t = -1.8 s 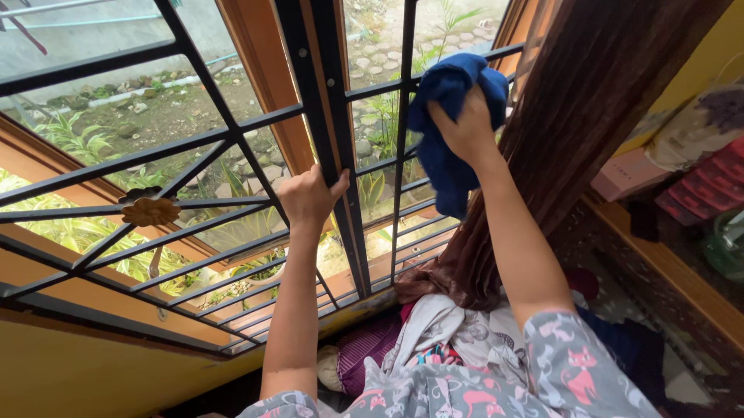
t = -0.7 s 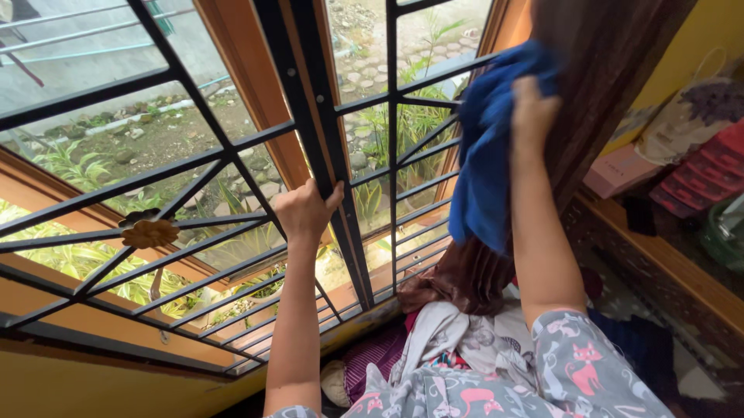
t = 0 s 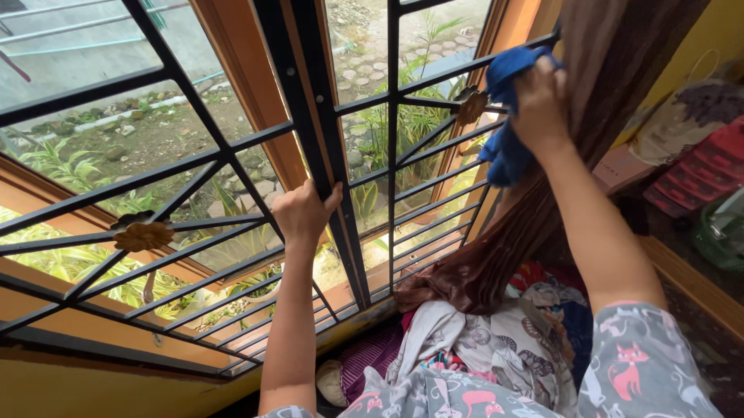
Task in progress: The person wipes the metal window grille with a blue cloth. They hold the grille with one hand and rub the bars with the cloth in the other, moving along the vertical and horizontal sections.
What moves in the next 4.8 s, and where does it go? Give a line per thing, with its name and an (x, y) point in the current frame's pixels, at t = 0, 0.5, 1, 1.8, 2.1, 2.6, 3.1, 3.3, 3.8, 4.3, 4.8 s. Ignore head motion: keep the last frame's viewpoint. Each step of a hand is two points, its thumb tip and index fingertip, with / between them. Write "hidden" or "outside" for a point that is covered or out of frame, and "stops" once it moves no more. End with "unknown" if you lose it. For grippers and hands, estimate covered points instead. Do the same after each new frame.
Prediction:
blue cloth: (509, 113) (499, 110) (497, 144) (475, 164) (493, 160) (488, 155) (489, 159) (494, 163) (493, 161) (484, 161) (494, 165)
right hand: (513, 105)/(511, 76) (513, 100)/(508, 86) (520, 108)/(519, 98) (479, 125)/(500, 99) (502, 113)/(506, 87) (492, 116)/(504, 92) (506, 115)/(506, 98) (507, 115)/(505, 97) (500, 117)/(502, 98) (501, 113)/(504, 95) (511, 114)/(516, 102)

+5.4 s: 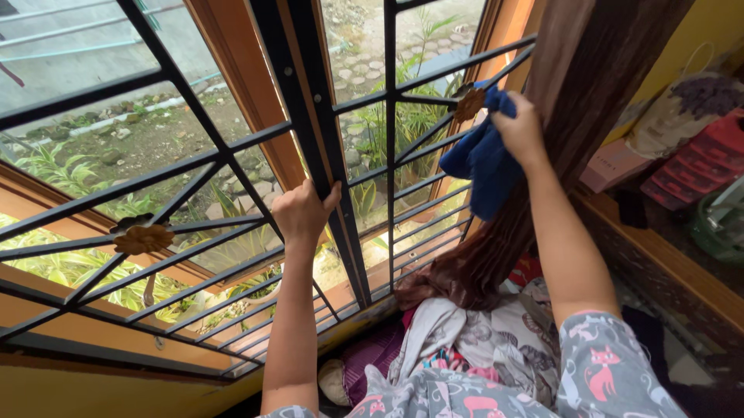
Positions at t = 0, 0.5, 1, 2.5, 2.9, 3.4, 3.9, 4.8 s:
blue cloth: (485, 154) (484, 159) (501, 107) (523, 115) (478, 129) (437, 141) (453, 139) (389, 164)
right hand: (497, 114)/(503, 98) (508, 110)/(511, 94) (532, 49)/(536, 21) (528, 47)/(530, 24) (503, 53)/(498, 29) (449, 75)/(441, 60) (471, 68)/(471, 46) (399, 96)/(393, 61)

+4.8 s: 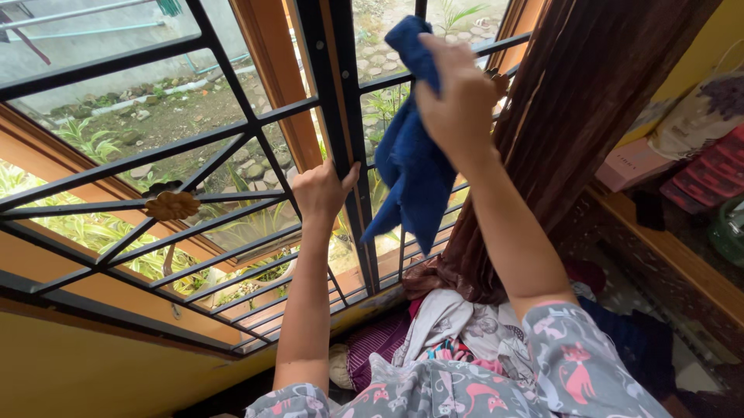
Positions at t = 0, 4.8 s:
blue cloth: (413, 145) (542, 67)
right hand: (427, 78)/(424, 41) outside

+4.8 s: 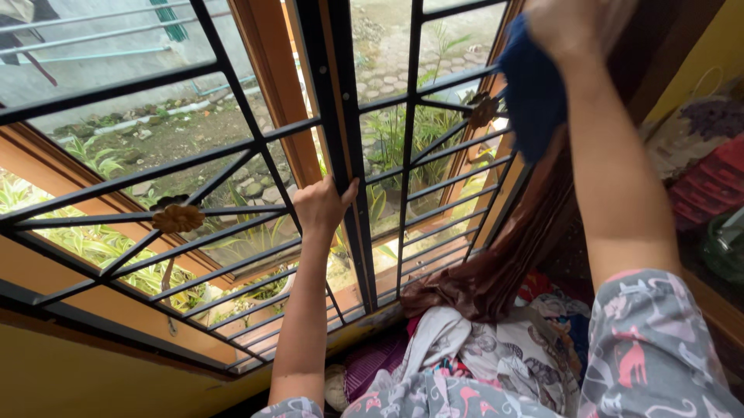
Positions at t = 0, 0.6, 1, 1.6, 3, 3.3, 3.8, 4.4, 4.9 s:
blue cloth: (530, 88) (535, 79) (443, 115) (438, 119) (519, 49) (483, 36) (412, 83) (507, 56) (465, 65)
right hand: (534, 20)/(537, 5) outside (449, 35)/outside (451, 37)/outside outside outside outside outside (543, 3)/(548, 10)

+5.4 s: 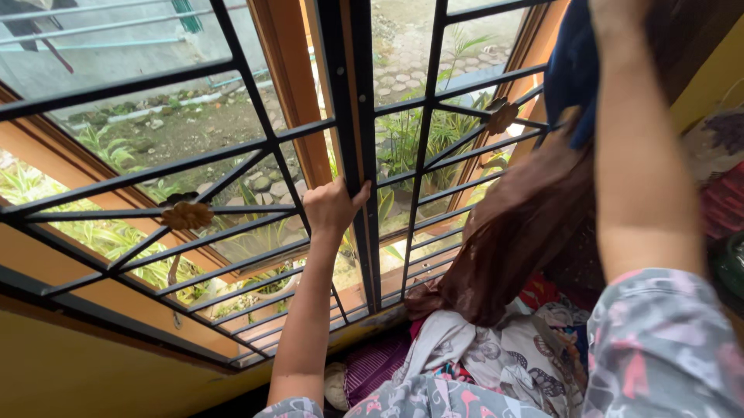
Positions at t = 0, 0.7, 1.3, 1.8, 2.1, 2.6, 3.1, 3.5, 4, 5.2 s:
blue cloth: (571, 70) (435, 126) (414, 206) (406, 204) (406, 200) (399, 205) (395, 204) (401, 202) (401, 206) (401, 212)
left hand: (372, 182)/(347, 195) (370, 184)/(345, 195) (374, 185)/(342, 193) (378, 189)/(345, 196) (381, 190)/(346, 197) (383, 194)/(346, 197) (382, 195)/(344, 198) (382, 193)/(345, 196) (381, 191)/(343, 196) (369, 185)/(344, 195)
right hand: (569, 17)/(570, 26) (432, 111)/(431, 94) (394, 191)/(394, 171) (384, 191)/(384, 173) (386, 192)/(383, 174) (384, 187)/(383, 161) (381, 191)/(375, 167) (382, 187)/(379, 166) (387, 190)/(379, 159) (386, 190)/(374, 173)

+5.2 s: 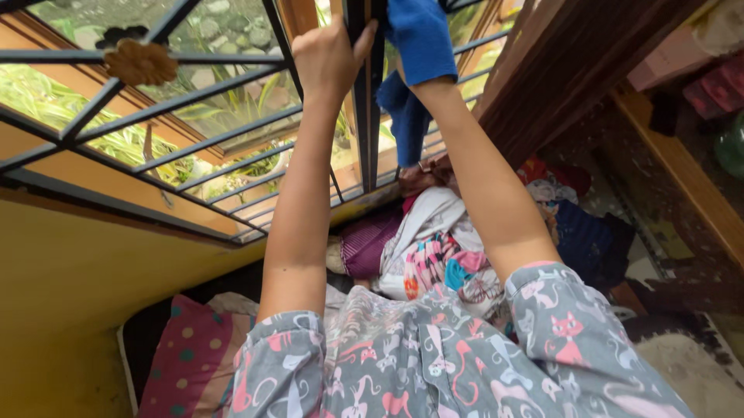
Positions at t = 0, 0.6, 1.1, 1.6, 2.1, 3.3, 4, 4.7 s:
blue cloth: (416, 64) (414, 76) (384, 68) (396, 55) (500, 12) (443, 70) (463, 59) (425, 65)
right hand: (397, 31)/(383, 2) (420, 47)/(420, 26) (403, 42)/(413, 12) (410, 68)/(431, 19) (488, 14)/(526, 11) (463, 51)/(454, 31) (477, 37)/(480, 13) (431, 35)/(437, 19)

